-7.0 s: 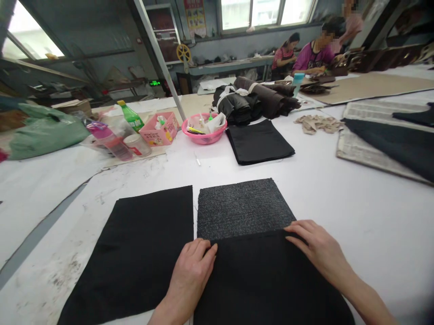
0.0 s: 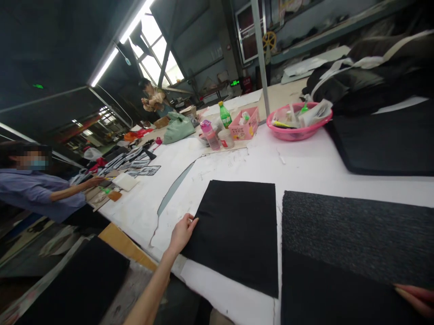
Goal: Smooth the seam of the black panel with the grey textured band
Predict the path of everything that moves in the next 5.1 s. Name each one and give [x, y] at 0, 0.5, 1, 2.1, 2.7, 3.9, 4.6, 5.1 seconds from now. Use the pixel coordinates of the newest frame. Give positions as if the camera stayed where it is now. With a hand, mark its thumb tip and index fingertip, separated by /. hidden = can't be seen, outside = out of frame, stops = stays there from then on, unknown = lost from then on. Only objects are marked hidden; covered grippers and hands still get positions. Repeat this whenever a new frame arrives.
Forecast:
black panel with grey textured band: hidden hidden [384, 290] [380, 291] [384, 293] [390, 301] [379, 286] [376, 281]
left hand: [197, 219]/[194, 222] [257, 252]/[257, 244] outside/[314, 299] [302, 273]/[297, 252] [302, 272]/[302, 256] [299, 269]/[294, 263] [293, 252]/[293, 254] [289, 255]/[292, 256]

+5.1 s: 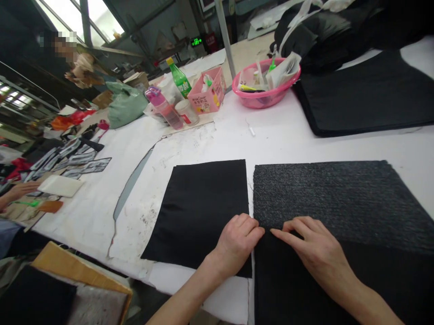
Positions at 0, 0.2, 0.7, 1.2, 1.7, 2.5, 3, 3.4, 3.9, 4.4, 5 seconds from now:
black panel with grey textured band: [339, 244] [338, 243] [337, 243] [338, 242] [338, 243] [346, 249] [348, 251] [347, 251] [349, 253] stops
left hand: [260, 234]/[264, 233] [260, 234]/[263, 233] [260, 235]/[264, 232] [261, 234]/[263, 234] [261, 235]/[265, 232] [263, 241]/[270, 230] [263, 243]/[272, 229] [271, 248]/[278, 233] [274, 248]/[284, 234] [281, 249]/[290, 235] [288, 250]/[300, 236]
right hand: [290, 236]/[273, 231] [290, 236]/[273, 231] [290, 237]/[272, 231] [289, 240]/[270, 231] [288, 239]/[269, 230] [288, 237]/[269, 230] [300, 237]/[283, 233] [300, 239]/[284, 234] [315, 240]/[298, 237] [317, 241]/[300, 237] [335, 244]/[312, 237]

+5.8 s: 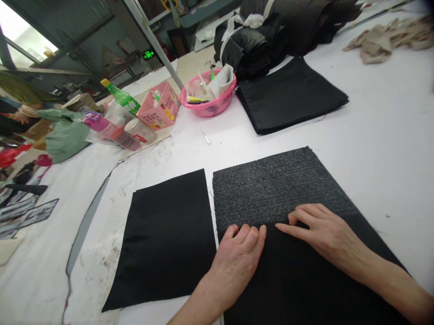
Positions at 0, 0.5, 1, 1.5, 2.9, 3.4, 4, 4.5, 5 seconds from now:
left hand: [255, 244]/[266, 228] [264, 242]/[276, 226] [275, 242]/[287, 226] [278, 242]/[290, 226] [283, 245]/[295, 232] [282, 245]/[292, 233] [282, 245]/[293, 234] [277, 242]/[284, 234] [278, 244]/[289, 231]
right hand: [296, 228]/[278, 226] [302, 227]/[284, 226] [313, 227]/[294, 225] [317, 226]/[299, 226] [317, 225]/[298, 223] [315, 228]/[296, 225] stops

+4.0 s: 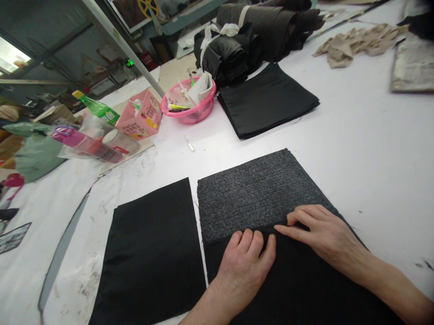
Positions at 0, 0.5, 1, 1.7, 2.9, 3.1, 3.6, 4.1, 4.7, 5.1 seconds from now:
left hand: [265, 251]/[275, 237] [260, 247]/[267, 239] [261, 250]/[271, 236] [262, 250]/[272, 233] [272, 245]/[283, 229] [274, 244]/[286, 227] [279, 241]/[291, 225] [288, 241]/[301, 224] [296, 240]/[306, 223] [305, 238]/[309, 224]
right hand: [295, 231]/[277, 228] [296, 230]/[277, 228] [295, 231]/[278, 229] [291, 229]/[275, 228] [312, 226]/[293, 223] [316, 225]/[297, 223] [317, 224]/[299, 223] [327, 221]/[307, 221] [339, 219]/[314, 216] [339, 223]/[315, 217]

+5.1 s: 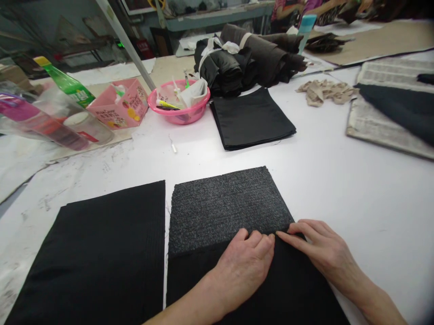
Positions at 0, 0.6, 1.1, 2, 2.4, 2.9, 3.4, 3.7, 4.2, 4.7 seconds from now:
left hand: [269, 254]/[274, 240] [271, 251]/[278, 238] [281, 251]/[280, 246] [283, 249]/[286, 241] [283, 248]/[286, 241] [287, 251]/[286, 245] [290, 251]/[292, 243] [292, 253]/[294, 242] [289, 251]/[286, 245] [232, 263]/[242, 246]
right hand: [298, 241]/[280, 233] [307, 237]/[288, 231] [310, 237]/[289, 231] [311, 238]/[300, 227] [311, 239]/[302, 228] [310, 237]/[301, 233] [313, 238]/[300, 234] [324, 242]/[305, 230] [315, 255]/[299, 231] [316, 250]/[300, 229]

